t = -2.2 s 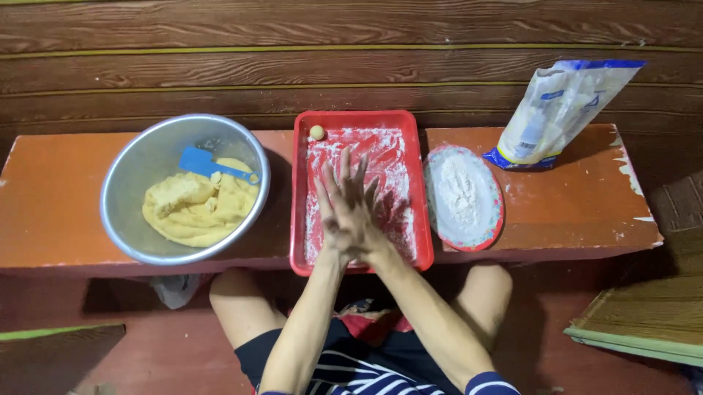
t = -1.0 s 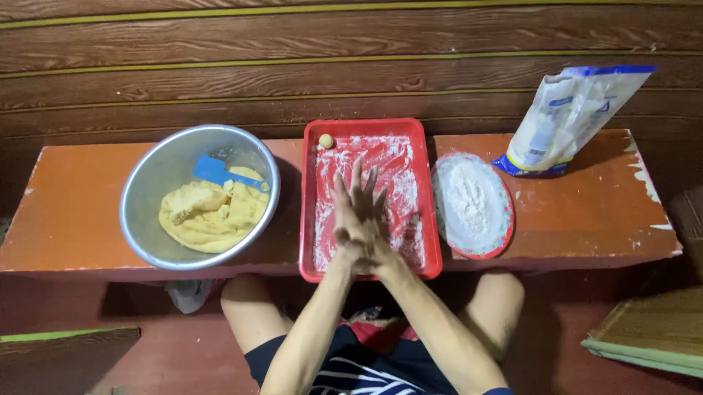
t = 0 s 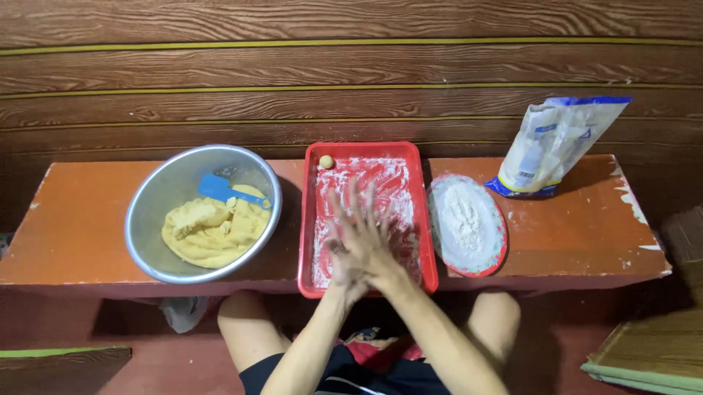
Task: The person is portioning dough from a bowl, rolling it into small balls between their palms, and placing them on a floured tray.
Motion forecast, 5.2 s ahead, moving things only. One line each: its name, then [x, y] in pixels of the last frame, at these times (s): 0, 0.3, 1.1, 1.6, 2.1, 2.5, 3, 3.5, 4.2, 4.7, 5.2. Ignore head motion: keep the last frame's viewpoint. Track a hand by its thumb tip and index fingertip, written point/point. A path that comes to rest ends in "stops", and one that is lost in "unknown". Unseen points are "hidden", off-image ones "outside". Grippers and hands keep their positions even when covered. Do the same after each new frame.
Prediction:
left hand: [335, 239]/[365, 214] [326, 229]/[364, 217] [315, 259]/[324, 198] [318, 229]/[351, 230] [320, 235]/[358, 221] [295, 214]/[351, 191] [308, 261]/[321, 203] [294, 228]/[340, 200] [304, 220]/[347, 196] [314, 228]/[343, 235] [298, 220]/[339, 199]
right hand: [319, 241]/[329, 190] [323, 238]/[329, 187] [324, 244]/[341, 190] [325, 255]/[331, 197] [331, 237]/[341, 191] [338, 240]/[354, 188] [335, 237]/[346, 189] [325, 265]/[330, 205] [306, 281]/[310, 217] [347, 266]/[336, 188] [346, 220]/[341, 202]

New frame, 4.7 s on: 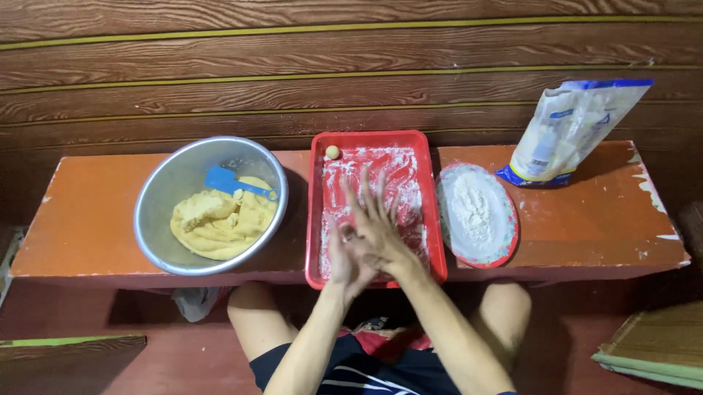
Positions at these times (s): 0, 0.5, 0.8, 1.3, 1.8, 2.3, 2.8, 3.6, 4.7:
small piece of pale yellow dough: hidden [353, 246] [353, 239] [364, 233] [374, 209] [374, 208] [377, 209] [373, 209] hidden
left hand: [321, 220]/[350, 227] [305, 212]/[346, 190] [300, 209]/[347, 184] [300, 209]/[346, 186] [352, 238]/[344, 217] [352, 238]/[346, 221] [349, 236]/[346, 221] [355, 241]/[351, 227] [351, 241]/[349, 226]
right hand: [355, 259]/[342, 179] [353, 212]/[348, 194] [355, 250]/[350, 227] [361, 242]/[356, 223] [373, 216]/[369, 205] [366, 168]/[374, 157] [373, 181]/[374, 188] [377, 233]/[374, 207] [345, 179]/[351, 150]

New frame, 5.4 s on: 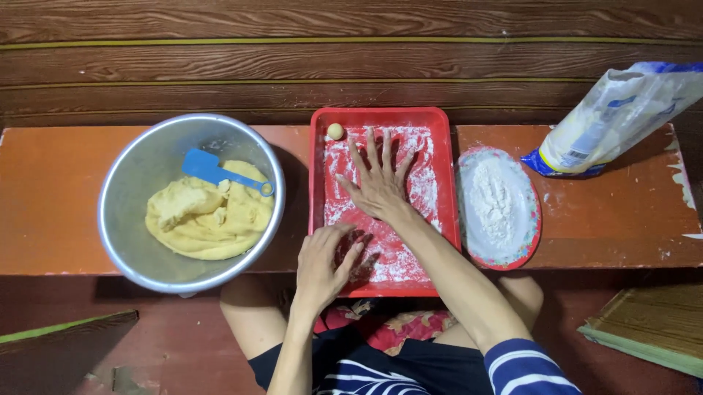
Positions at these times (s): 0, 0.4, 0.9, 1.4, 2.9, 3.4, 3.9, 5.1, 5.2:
small piece of pale yellow dough: hidden hidden hidden hidden [393, 214] [393, 259] [395, 259] [379, 213] [378, 213]
left hand: [361, 245]/[356, 228] [362, 245]/[356, 226] [364, 247]/[356, 229] [363, 252]/[357, 234] [379, 211]/[378, 202] [374, 211]/[373, 200] [361, 245]/[365, 231] [353, 237]/[356, 223] [353, 237]/[355, 224]
right hand: [340, 175]/[351, 140] [338, 178]/[345, 144] [337, 180]/[341, 145] [336, 179]/[345, 144] [382, 166]/[374, 162] [392, 174]/[389, 160] [399, 275]/[396, 244] [368, 253]/[371, 211] [367, 255]/[370, 213]

